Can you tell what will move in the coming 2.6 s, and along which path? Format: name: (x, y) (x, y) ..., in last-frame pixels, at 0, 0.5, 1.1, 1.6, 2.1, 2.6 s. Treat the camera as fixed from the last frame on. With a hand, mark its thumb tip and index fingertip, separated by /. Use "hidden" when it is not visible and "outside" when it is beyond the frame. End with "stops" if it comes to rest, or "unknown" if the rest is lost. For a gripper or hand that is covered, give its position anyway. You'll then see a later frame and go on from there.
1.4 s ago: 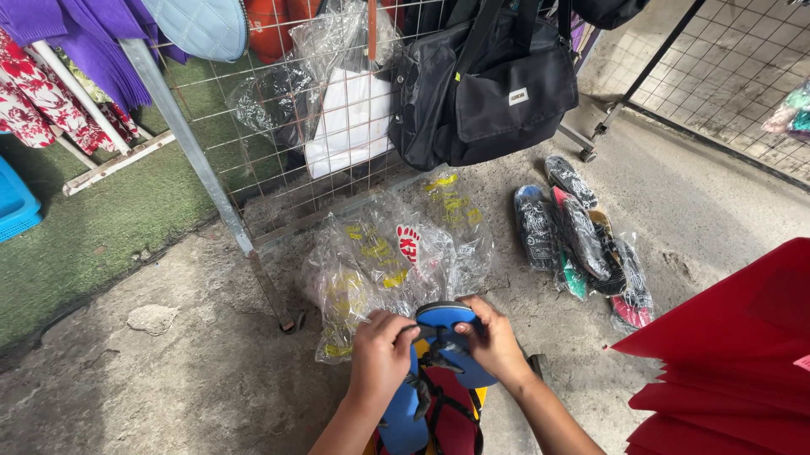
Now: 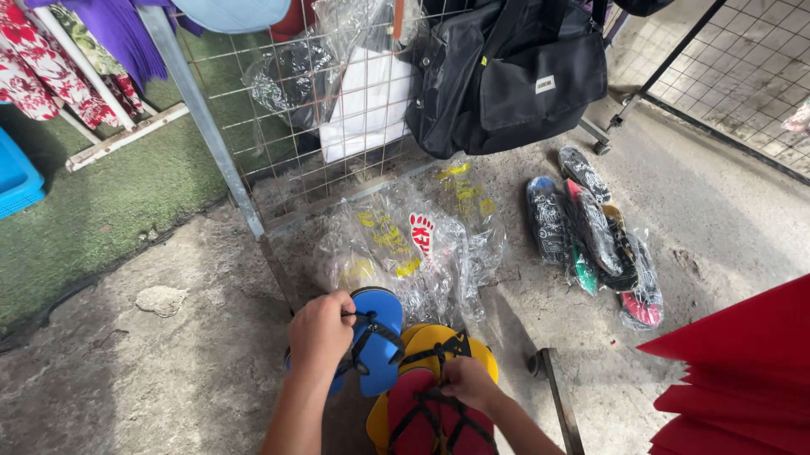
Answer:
pair of blue flip-flops: (361, 341) (355, 314) (400, 386) (421, 363) (387, 330) (360, 321)
pair of red flip-flops: (437, 417) (455, 386) (430, 324) (373, 308) (348, 289) (320, 281)
pair of yellow flip-flops: (437, 373) (437, 373) (437, 373) (437, 373) (437, 373) (412, 397)
left hand: (345, 319)/(348, 315) (322, 298)/(324, 289) (399, 343)/(399, 344) (400, 324)/(401, 322) (369, 308)/(366, 303) (334, 303)/(334, 296)
right hand: (447, 395)/(448, 385) (481, 348)/(480, 348) (442, 306)/(442, 299) (401, 305)/(404, 297) (461, 310)/(467, 302) (447, 383)/(450, 369)

